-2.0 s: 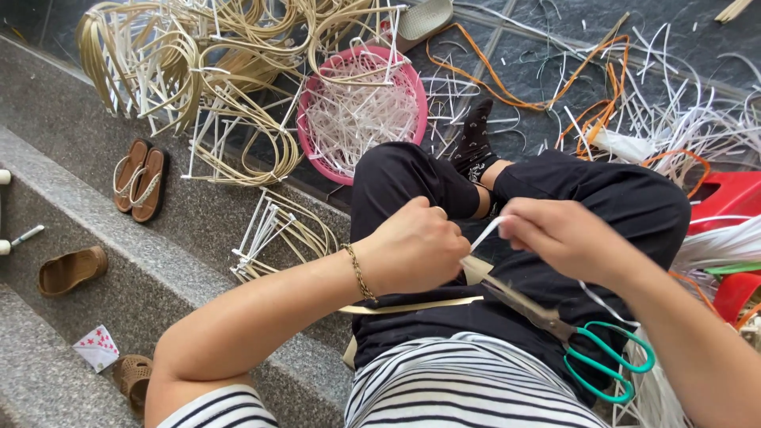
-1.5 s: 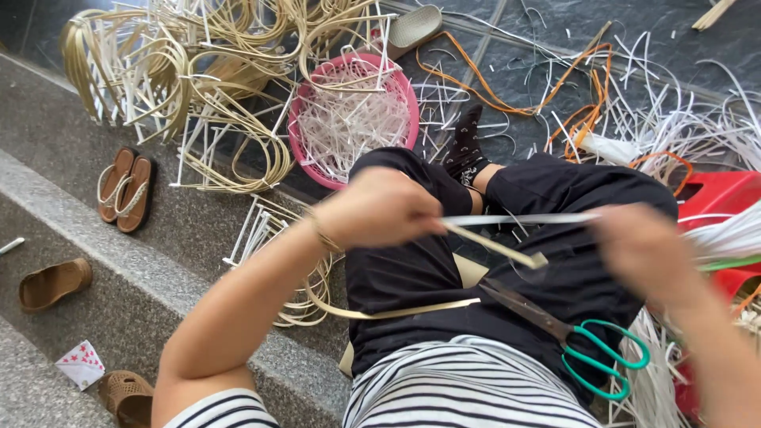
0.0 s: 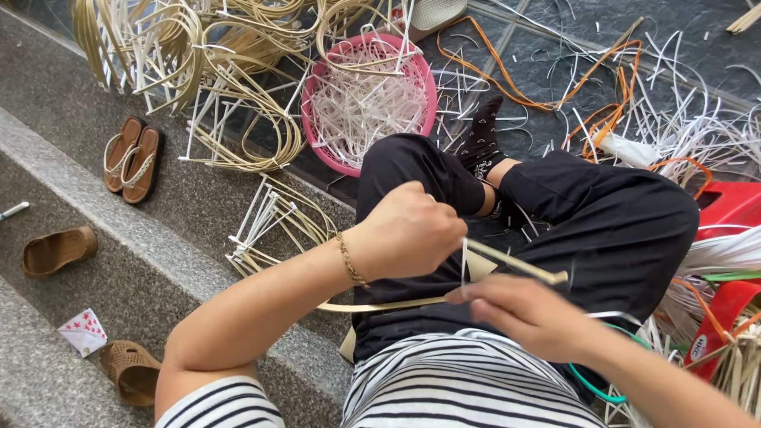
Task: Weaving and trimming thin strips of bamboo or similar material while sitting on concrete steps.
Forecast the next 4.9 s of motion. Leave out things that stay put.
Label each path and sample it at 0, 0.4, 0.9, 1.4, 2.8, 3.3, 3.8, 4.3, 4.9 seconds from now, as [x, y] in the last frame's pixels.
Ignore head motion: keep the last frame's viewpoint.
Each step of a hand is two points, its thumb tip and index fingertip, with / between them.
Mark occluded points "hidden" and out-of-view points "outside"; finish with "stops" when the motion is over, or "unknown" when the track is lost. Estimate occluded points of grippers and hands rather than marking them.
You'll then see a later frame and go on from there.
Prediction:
long white binding strip: [464, 267] [471, 272] [478, 278] [477, 270] [494, 245] [487, 277] [473, 293] [475, 296] [497, 242]
left hand: [452, 246]/[435, 244] [456, 251]/[438, 251] [469, 261]/[453, 262] [467, 272]/[454, 268] [460, 273]/[450, 265] [465, 263]/[451, 255] [463, 266]/[448, 262] [470, 274]/[461, 271] [467, 280]/[454, 272]
right hand: [476, 297]/[470, 296] [487, 297]/[475, 292] [479, 301]/[462, 306] [487, 261]/[478, 272] [510, 252]/[503, 261] [502, 296]/[488, 294] [492, 322]/[471, 319] [479, 316]/[460, 317] [505, 258]/[499, 264]

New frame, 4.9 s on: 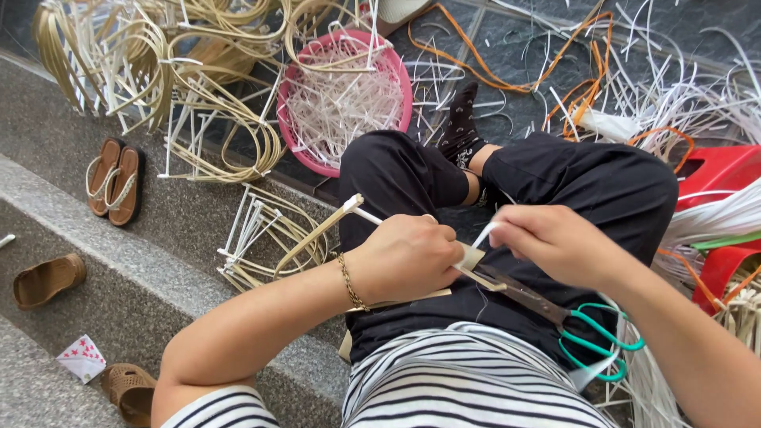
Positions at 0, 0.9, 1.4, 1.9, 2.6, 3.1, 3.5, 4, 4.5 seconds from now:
U-shaped bamboo frame with white crossbar: [380, 304] [376, 305] [370, 305] [371, 310] [369, 311] [369, 311] [369, 310] [337, 307] [382, 306]
long white binding strip: [485, 234] [483, 256] [465, 280] [460, 293] [482, 244] [570, 222] [525, 218] [448, 129] [376, 178]
left hand: [455, 275]/[442, 268] [450, 269]/[434, 262] [452, 263]/[439, 258] [453, 266]/[444, 264] [452, 272]/[441, 268] [459, 267]/[442, 260] [460, 257]/[446, 252] [418, 177]/[419, 170] [405, 202]/[410, 193]
right hand: [494, 250]/[489, 257] [481, 265]/[478, 274] [488, 311]/[471, 315] [473, 316]/[462, 323] [490, 255]/[486, 264] [482, 281]/[477, 286] [488, 277]/[482, 282] [457, 205]/[453, 187] [447, 241]/[446, 204]

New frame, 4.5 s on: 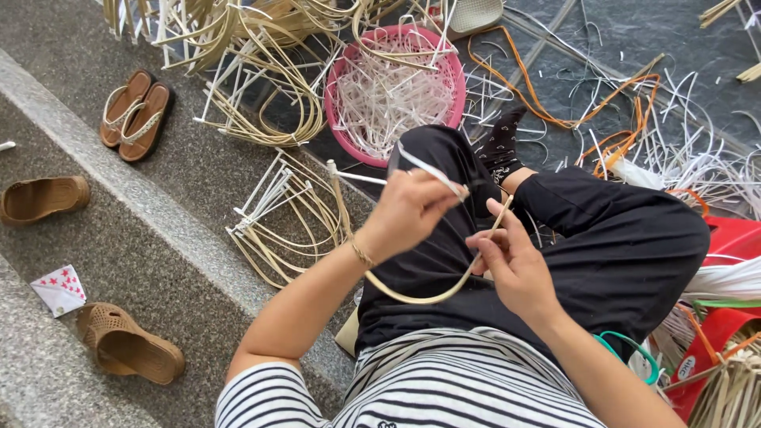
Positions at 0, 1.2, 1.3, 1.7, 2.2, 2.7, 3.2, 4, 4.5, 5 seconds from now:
U-shaped bamboo frame with white crossbar: [404, 298] [417, 311] [417, 311] [416, 312] [363, 297] [373, 264] [364, 261] [372, 258] stops
long white binding strip: [430, 170] [440, 169] [439, 173] [423, 181] [493, 180] [522, 169] [437, 338] [552, 198] [486, 304] [540, 206]
left hand: [455, 200]/[461, 192] [475, 230]/[489, 216] [475, 231]/[489, 216] [492, 243]/[483, 214] [441, 259]/[443, 268] [500, 262]/[488, 250] [469, 247]/[472, 237] [492, 254]/[494, 250] [498, 249]/[491, 240] [493, 247]/[490, 240]
right hand: [479, 248]/[483, 213] [473, 264]/[480, 213] [473, 266]/[480, 214] [471, 263]/[471, 229] [443, 276]/[438, 269] [500, 210]/[495, 215] [462, 291]/[458, 269] [534, 217]/[521, 227] [518, 270]/[504, 265] [515, 260]/[514, 258]

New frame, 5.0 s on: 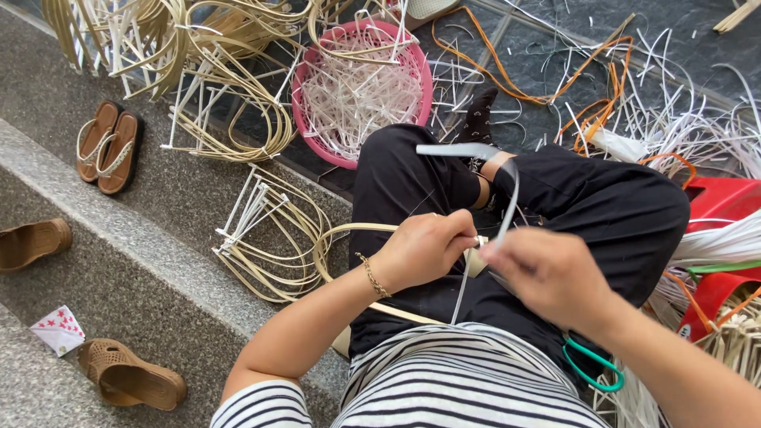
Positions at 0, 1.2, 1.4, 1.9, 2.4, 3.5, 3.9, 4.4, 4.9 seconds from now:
U-shaped bamboo frame with white crossbar: [351, 264] [355, 269] [354, 268] [346, 271] [343, 272] [352, 269] [351, 275] [393, 217] [429, 181]
long white binding strip: [511, 196] [500, 174] [460, 195] [481, 236] [479, 244] [430, 231] [471, 231] [524, 205] [585, 218]
green-handled scissors: [580, 354] [580, 354] [580, 354] [580, 354] [580, 354] [580, 354] [580, 354] [590, 330] [593, 346]
left hand: [471, 241]/[469, 234] [469, 261]/[464, 252] [469, 257]/[464, 247] [467, 247]/[469, 241] [471, 254]/[464, 243] [458, 278]/[476, 268] [458, 267]/[472, 258] [488, 253]/[497, 236] [499, 277]/[503, 267]
right hand: [492, 253]/[493, 251] [485, 206]/[465, 198] [494, 203]/[475, 189] [485, 249]/[496, 228] [493, 246]/[486, 252] [450, 247]/[454, 268] [484, 206]/[491, 221] [583, 358]/[598, 309] [568, 372]/[557, 331]

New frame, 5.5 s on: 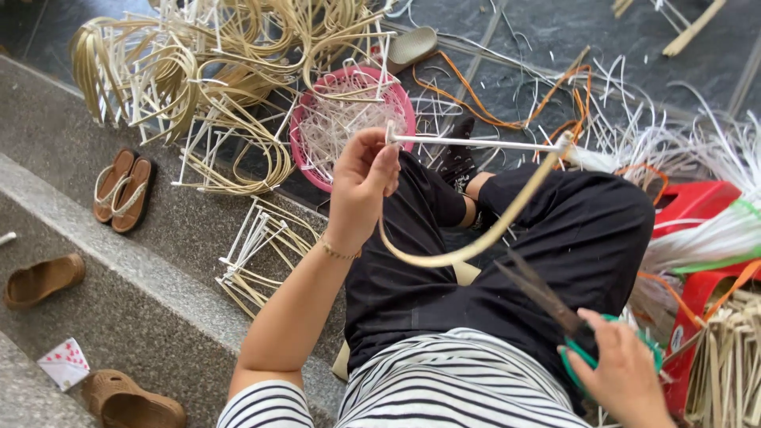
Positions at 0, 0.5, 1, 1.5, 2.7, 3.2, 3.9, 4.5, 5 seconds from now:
U-shaped bamboo frame with white crossbar: [470, 226] [466, 255] [249, 325] hidden hidden hidden hidden hidden hidden
green-handled scissors: [573, 326] [527, 326] stops
bundle of bamboo frames: [268, 256] [268, 256] [268, 256] [248, 277] [291, 294] [226, 259] [298, 264] [295, 267] [298, 256]
short white strip: hidden hidden hidden hidden [530, 156] [496, 149] [482, 151] [521, 120] [503, 124]
left hand: [395, 152]/[399, 141] [363, 186]/[363, 169] [279, 310]/[228, 289] [303, 312]/[285, 296] [359, 354]/[362, 344] [328, 306]/[323, 283] [382, 287]/[369, 289] [383, 289]/[371, 293] [367, 279]/[366, 272]
right hand: [560, 350]/[579, 310] [505, 269]/[496, 254] [473, 269]/[463, 241] [501, 269]/[496, 247] [493, 179]/[494, 175] [487, 166]/[491, 158] [498, 158]/[497, 157] [515, 152]/[509, 152] [506, 168]/[501, 168]

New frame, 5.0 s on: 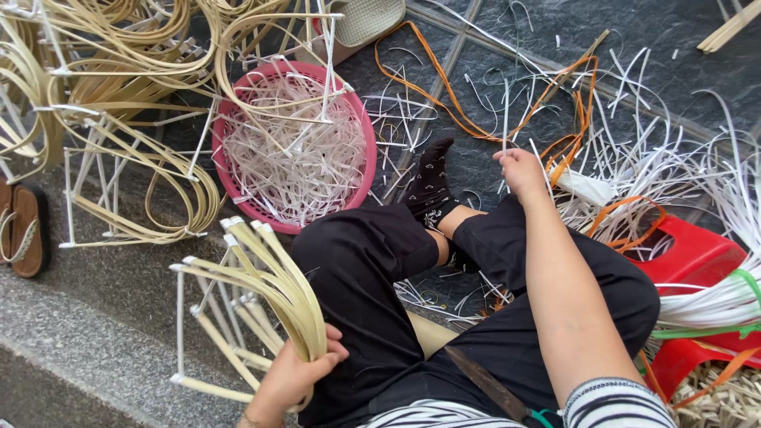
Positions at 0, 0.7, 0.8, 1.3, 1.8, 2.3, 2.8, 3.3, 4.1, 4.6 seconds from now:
bundle of bamboo frames: [256, 309] [257, 293] [250, 297] [270, 271] [263, 261] [267, 253] [266, 246] [264, 253] [269, 257] [394, 358]
short white strip: [505, 119] [490, 156] [490, 156] [490, 156] [490, 156] [490, 156] [490, 156] [490, 156] [490, 156] hidden
short white strip: hidden hidden hidden hidden hidden hidden hidden [425, 258] [416, 252] [477, 361]
left hand: [334, 358]/[334, 340] [339, 365]/[329, 355] [344, 351]/[333, 340] [355, 341]/[340, 337] [353, 339]/[340, 336] [353, 331]/[340, 332] [352, 329]/[341, 327] [356, 328]/[342, 330] [353, 325]/[340, 322] outside/[461, 422]
right hand: [503, 161]/[496, 158] [501, 173]/[502, 165] [501, 172]/[503, 164] [432, 283]/[419, 277] [420, 271]/[416, 258] [403, 262]/[399, 244] [432, 255]/[435, 251] [445, 259]/[440, 257] [431, 257]/[422, 253] [502, 378]/[490, 362]

